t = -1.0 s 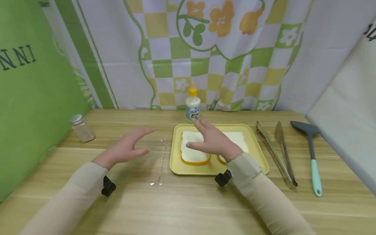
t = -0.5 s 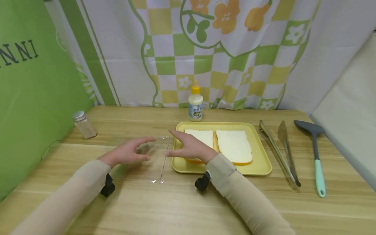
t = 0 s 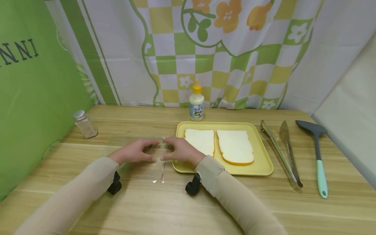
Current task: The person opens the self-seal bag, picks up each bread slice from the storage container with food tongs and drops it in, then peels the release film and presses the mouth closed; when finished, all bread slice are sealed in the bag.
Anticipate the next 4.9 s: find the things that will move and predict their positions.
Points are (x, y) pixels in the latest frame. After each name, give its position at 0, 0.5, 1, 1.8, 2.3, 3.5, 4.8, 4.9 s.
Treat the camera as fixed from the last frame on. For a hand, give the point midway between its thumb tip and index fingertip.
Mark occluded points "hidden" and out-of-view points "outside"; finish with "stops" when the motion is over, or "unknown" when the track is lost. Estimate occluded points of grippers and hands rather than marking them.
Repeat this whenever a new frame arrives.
clear plastic self-seal bag: (139, 160) (140, 160) (139, 158) (137, 153) (135, 146) (135, 157) (142, 153) (142, 153)
left hand: (161, 150) (162, 152) (153, 156) (137, 144) (146, 140) (137, 145) (146, 144) (146, 144)
right hand: (164, 148) (166, 154) (166, 154) (166, 156) (166, 155) (168, 158) (282, 141) (286, 144)

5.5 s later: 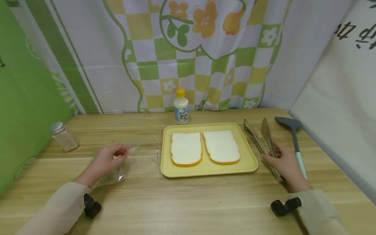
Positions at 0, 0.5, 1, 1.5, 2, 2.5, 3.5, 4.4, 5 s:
white bread slice: (186, 149) (186, 149) (186, 149) (186, 149) (186, 149) (181, 149) (167, 140) (180, 138) (185, 140)
metal food tongs: (266, 149) (262, 143) (237, 146) (216, 155) (212, 155) (205, 153) (176, 155) (198, 139) (203, 147)
right hand: (268, 148) (267, 142) (242, 147) (222, 155) (216, 156) (209, 154) (180, 155) (203, 144) (209, 150)

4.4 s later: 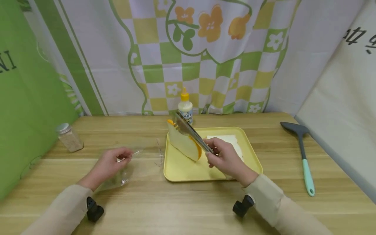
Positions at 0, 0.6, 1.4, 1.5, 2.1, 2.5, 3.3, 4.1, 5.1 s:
white bread slice: (184, 141) (188, 143) (190, 140) (189, 141) (189, 139) (172, 159) (166, 164) (167, 168) (156, 166)
metal food tongs: (201, 143) (206, 151) (211, 153) (211, 153) (210, 150) (198, 165) (195, 168) (195, 171) (184, 168)
left hand: (135, 157) (136, 157) (138, 156) (138, 156) (139, 154) (142, 156) (145, 159) (145, 161) (152, 156)
right hand: (207, 148) (213, 155) (218, 155) (218, 155) (218, 154) (205, 165) (202, 169) (201, 172) (189, 168)

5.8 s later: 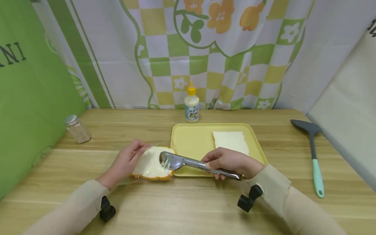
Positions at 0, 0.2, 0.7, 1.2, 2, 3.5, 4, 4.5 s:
white bread slice: (153, 163) (151, 167) (148, 156) (139, 157) (131, 161) stops
metal food tongs: (199, 166) (195, 168) (190, 162) (185, 163) (178, 163) (238, 151) (266, 152) (284, 156)
left hand: (150, 149) (156, 153) (156, 152) (157, 152) (158, 151) (151, 143) stops
right hand: (205, 165) (202, 166) (197, 165) (190, 164) (183, 163) (245, 152) (273, 154) (291, 157)

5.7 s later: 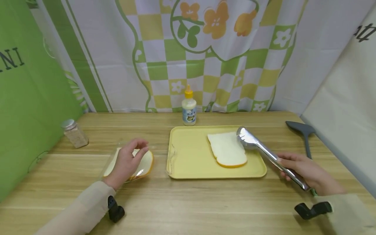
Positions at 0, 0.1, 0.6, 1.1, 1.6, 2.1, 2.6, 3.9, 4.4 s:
white bread slice: (227, 149) (227, 149) (223, 144) (217, 141) (210, 141) (210, 142) (207, 142) (192, 142) (180, 162)
metal food tongs: (271, 157) (271, 156) (264, 147) (245, 143) (232, 150) (230, 159) (234, 164) (226, 163) (217, 178)
right hand: (277, 158) (276, 157) (270, 147) (253, 146) (240, 153) (238, 162) (241, 167) (233, 166) (225, 179)

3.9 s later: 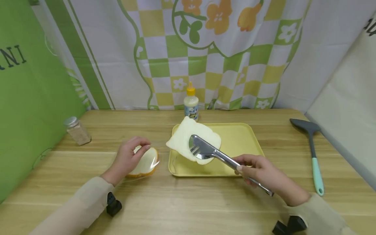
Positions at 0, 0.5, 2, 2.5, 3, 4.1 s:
white bread slice: (194, 140) (182, 160) (161, 157) (148, 157) (139, 155) (142, 156)
metal food tongs: (228, 161) (219, 176) (194, 167) (183, 164) (174, 163) (194, 163)
left hand: (153, 145) (156, 147) (161, 151) (164, 150) (163, 148) (152, 143)
right hand: (235, 165) (227, 178) (200, 169) (187, 164) (178, 162) (200, 163)

